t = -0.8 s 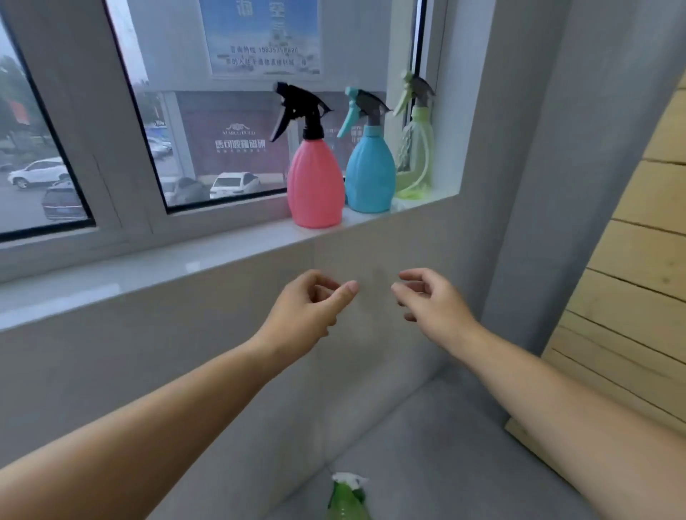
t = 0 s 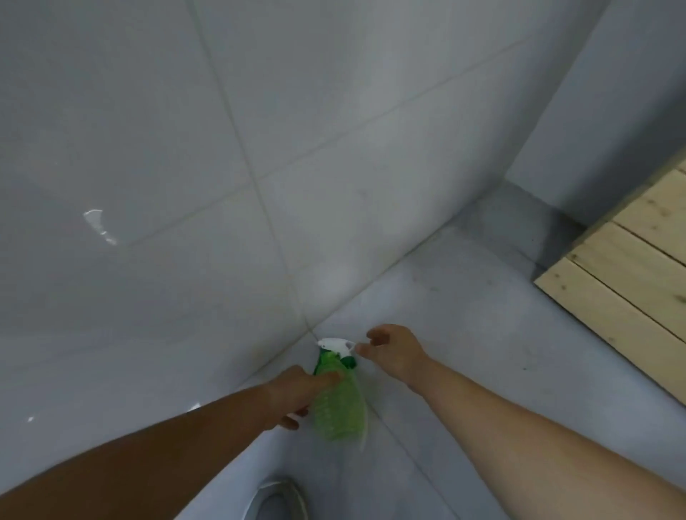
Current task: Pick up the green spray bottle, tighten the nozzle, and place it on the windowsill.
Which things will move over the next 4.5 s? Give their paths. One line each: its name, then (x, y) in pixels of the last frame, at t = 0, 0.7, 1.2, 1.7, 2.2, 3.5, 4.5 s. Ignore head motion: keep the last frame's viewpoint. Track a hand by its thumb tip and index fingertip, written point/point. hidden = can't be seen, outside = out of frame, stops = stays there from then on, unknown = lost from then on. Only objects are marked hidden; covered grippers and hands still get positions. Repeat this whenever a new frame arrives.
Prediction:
green ribbed bottle: (338, 401) (316, 413) (350, 413) hidden hidden hidden hidden
white and green spray nozzle: (337, 347) (334, 352) (404, 312) hidden hidden hidden hidden
left hand: (342, 370)/(318, 386) (326, 397)/(314, 412) (368, 394)/(356, 384) outside/(588, 406) unknown
right hand: (351, 349)/(367, 338) (333, 360)/(353, 351) (397, 324)/(404, 324) unknown

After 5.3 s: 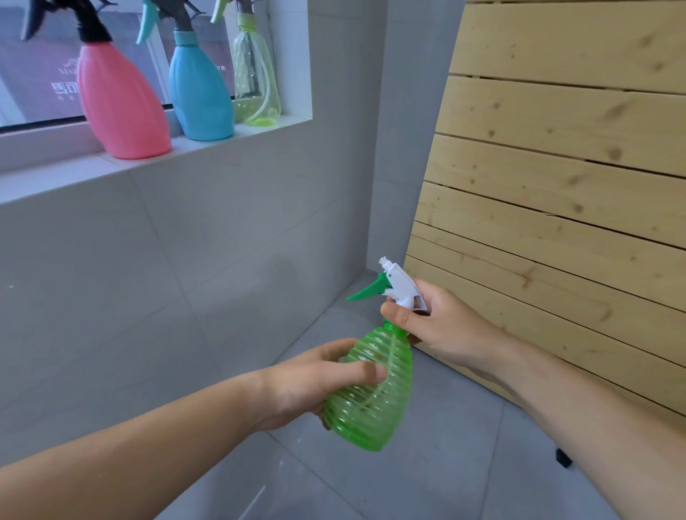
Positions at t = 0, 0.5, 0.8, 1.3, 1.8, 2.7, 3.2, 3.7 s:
green ribbed bottle: (372, 389) (371, 387) (364, 388) (369, 367) (364, 359) (318, 281) (68, 129) outside
white and green spray nozzle: (399, 283) (400, 279) (394, 281) (379, 264) (387, 254) (307, 173) outside outside
left hand: (386, 374)/(388, 358) (384, 375)/(386, 353) (378, 375)/(384, 355) (380, 360)/(382, 339) (368, 333)/(383, 333) (303, 253)/(313, 262) (37, 104)/(57, 110) outside
right hand: (379, 307)/(379, 302) (382, 313)/(380, 302) (378, 317)/(374, 300) (384, 299)/(375, 291) (386, 287)/(375, 277) (336, 274)/(329, 247) (58, 118)/(57, 69) outside

